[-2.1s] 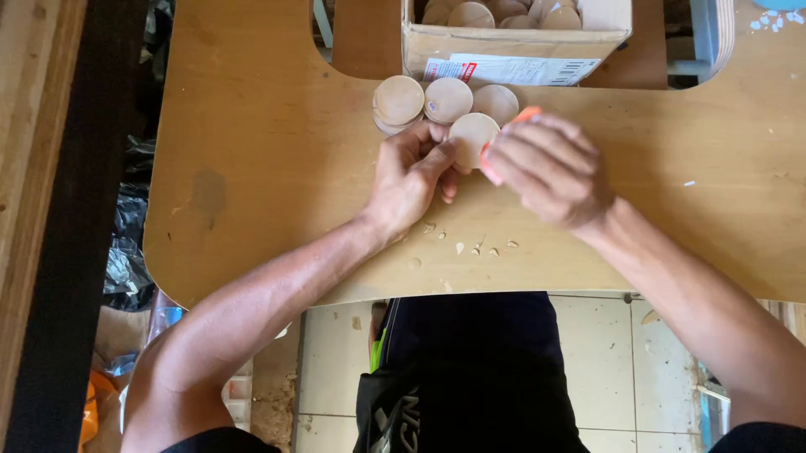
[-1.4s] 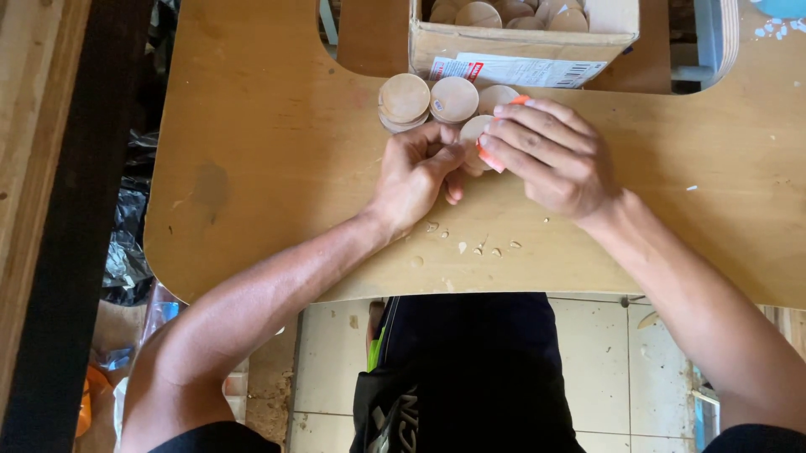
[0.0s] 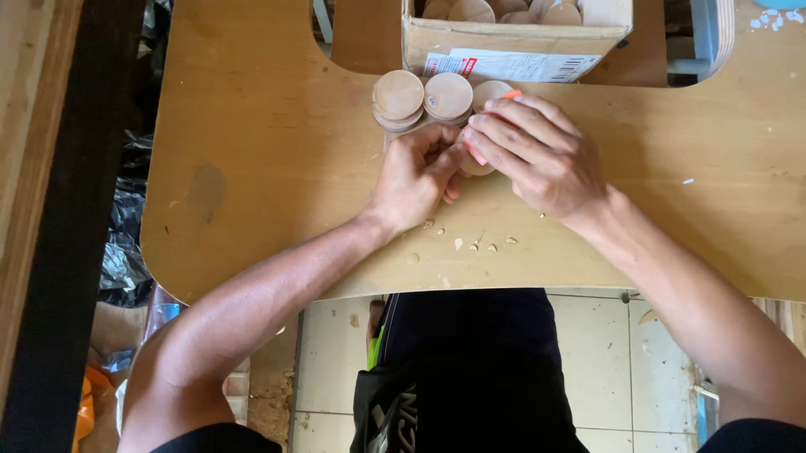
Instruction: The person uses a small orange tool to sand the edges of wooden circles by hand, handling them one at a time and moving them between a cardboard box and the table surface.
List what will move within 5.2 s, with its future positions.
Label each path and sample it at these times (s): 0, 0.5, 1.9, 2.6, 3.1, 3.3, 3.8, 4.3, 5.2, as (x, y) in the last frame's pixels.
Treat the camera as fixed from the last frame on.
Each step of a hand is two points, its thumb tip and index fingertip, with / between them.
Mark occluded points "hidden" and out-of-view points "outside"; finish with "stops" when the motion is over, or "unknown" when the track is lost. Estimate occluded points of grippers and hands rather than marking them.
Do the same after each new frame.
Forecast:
small orange sanding tool: (491, 126) (508, 123) (506, 135) (501, 144) (504, 134) (495, 146) (503, 130) (503, 133) hidden
wooden circle: (476, 150) (473, 142) (470, 141) (470, 133) (470, 127) (469, 130) (482, 157) (482, 157) (476, 132)
left hand: (460, 148)/(470, 151) (452, 141)/(462, 149) (450, 139)/(461, 147) (443, 134)/(457, 143) (447, 131)/(458, 138) (446, 133)/(457, 138) (463, 156)/(475, 162) (461, 151)/(474, 157) (451, 128)/(463, 136)
right hand: (485, 140)/(470, 135) (499, 133)/(482, 126) (504, 144)/(486, 141) (497, 157)/(478, 151) (501, 148)/(484, 137) (500, 158)/(471, 150) (507, 142)/(483, 133) (498, 148)/(484, 144) (533, 184)/(526, 170)

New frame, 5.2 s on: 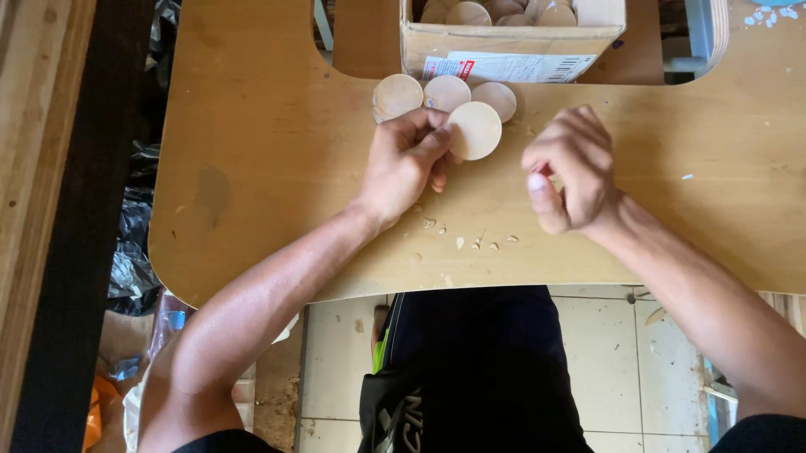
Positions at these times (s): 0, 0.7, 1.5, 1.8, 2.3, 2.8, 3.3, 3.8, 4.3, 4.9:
small orange sanding tool: hidden (555, 121) (534, 117) (537, 122) (536, 127) (534, 129) (533, 128) (536, 124) (569, 124) (570, 124)
wooden circle: (474, 131) (513, 103) (494, 98) stops
wooden circle: hidden hidden hidden hidden hidden hidden hidden outside (531, 40) (498, 132)
left hand: (449, 128)/(461, 135) (451, 136)/(467, 135) outside outside (495, 9)/outside outside/(537, 2) outside outside (504, 57)/(510, 50) (471, 148)/(469, 115)
right hand: (531, 180)/(524, 167) (499, 131)/(530, 82) (487, 131)/(513, 91) (488, 133)/(516, 90) (490, 132)/(517, 101) (489, 133)/(515, 104) (489, 133)/(515, 105) (492, 129)/(515, 102) (574, 80)/(531, 90) (517, 136)/(521, 113)

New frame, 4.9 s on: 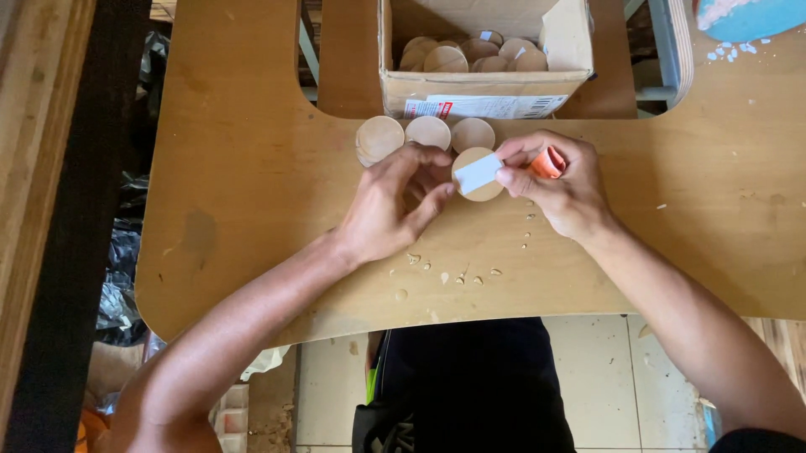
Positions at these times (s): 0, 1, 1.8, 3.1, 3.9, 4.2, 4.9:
small orange sanding tool: (547, 164) (534, 174) (505, 193) (482, 207) (485, 194) (481, 189) (485, 186)
wooden circle: (477, 174) (468, 194) (461, 180) stops
left hand: (451, 192)/(448, 160) (470, 213)/(475, 159) (465, 216)/(468, 153) (460, 213)/(465, 155) stops
right hand: (497, 176)/(500, 152) (494, 183)/(489, 194) (489, 187)/(485, 184) (477, 199)/(471, 192) (480, 191)/(480, 190) (478, 181)/(480, 182) (486, 176)/(483, 178)

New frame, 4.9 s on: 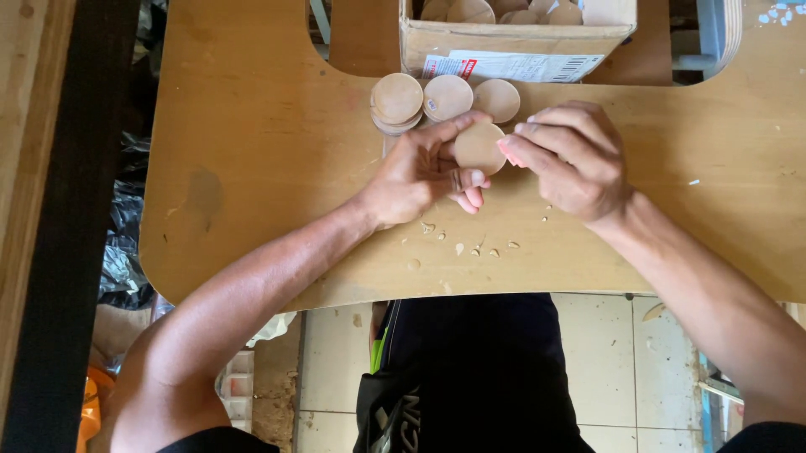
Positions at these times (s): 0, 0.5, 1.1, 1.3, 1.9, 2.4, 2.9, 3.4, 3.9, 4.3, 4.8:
small orange sanding tool: (511, 151) (505, 155) (493, 174) (501, 153) (489, 171) (496, 153) (493, 165) (485, 181) (495, 153) (488, 159) (494, 153)
left hand: (482, 179)/(488, 119) (467, 148)/(485, 132) (461, 143)/(481, 147) (460, 147)/(479, 147) (460, 147)/(475, 149) (463, 152)/(479, 152) (460, 147)/(474, 148) (464, 152)/(476, 151) (464, 151)/(479, 154) (461, 146)/(478, 150) (457, 143)/(475, 144)
right hand: (514, 140)/(509, 142) (507, 146)/(503, 148) (497, 168)/(491, 166) (504, 147)/(498, 145) (494, 171)/(486, 164) (498, 149)/(493, 144) (498, 161)/(489, 155) (491, 178)/(484, 172) (497, 151)/(490, 142) (493, 157)/(486, 148) (496, 148)/(492, 144)

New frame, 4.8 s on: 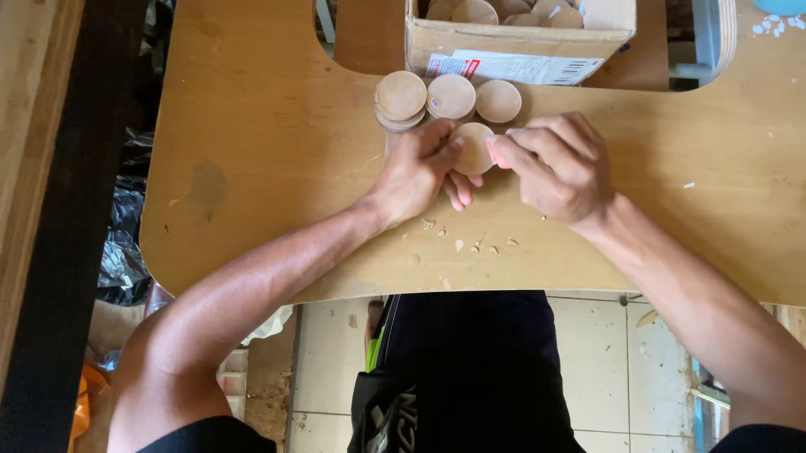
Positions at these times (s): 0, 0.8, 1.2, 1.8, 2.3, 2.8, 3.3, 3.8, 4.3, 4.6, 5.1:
small orange sanding tool: (497, 152) (496, 148) (485, 179) (483, 169) (481, 176) (489, 151) (487, 149) (486, 174) (488, 151) (483, 166) (484, 156)
right hand: (499, 148)/(496, 143) (503, 139)/(496, 140) (493, 167)/(485, 172) (486, 160)/(480, 159) (485, 172)/(478, 169) (494, 148)/(488, 140) (498, 148)/(485, 139) (489, 177)/(485, 167) (490, 154)/(485, 147) (486, 169)/(482, 159) (487, 160)/(484, 149)

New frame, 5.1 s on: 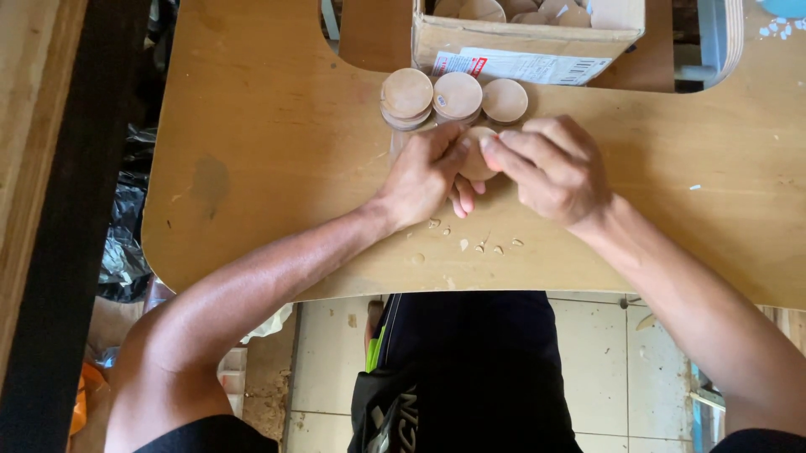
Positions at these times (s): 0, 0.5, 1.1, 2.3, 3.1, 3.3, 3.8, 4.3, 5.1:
small orange sanding tool: (490, 152) (492, 144) (485, 179) (544, 148) (528, 141) (525, 140) (513, 152) (508, 138) (519, 150)
wooden circle: (477, 152) (475, 150) (474, 144) (494, 159) (497, 151) (495, 148) (494, 154) stops
left hand: (468, 142)/(484, 153) (465, 139)/(480, 144) (460, 136)/(477, 138) (481, 137)/(490, 152) (488, 159)/(488, 154) (484, 155)/(485, 152) (483, 160)/(485, 158) (486, 163)/(486, 158) (477, 157)/(483, 155)
right hand: (493, 156)/(490, 145) (491, 148)/(488, 137) (488, 173)/(485, 173) (538, 151)/(523, 153) (506, 131)/(520, 127) (507, 128)/(518, 128) (496, 142)/(505, 142) (499, 130)/(502, 126) (506, 138)/(508, 136)

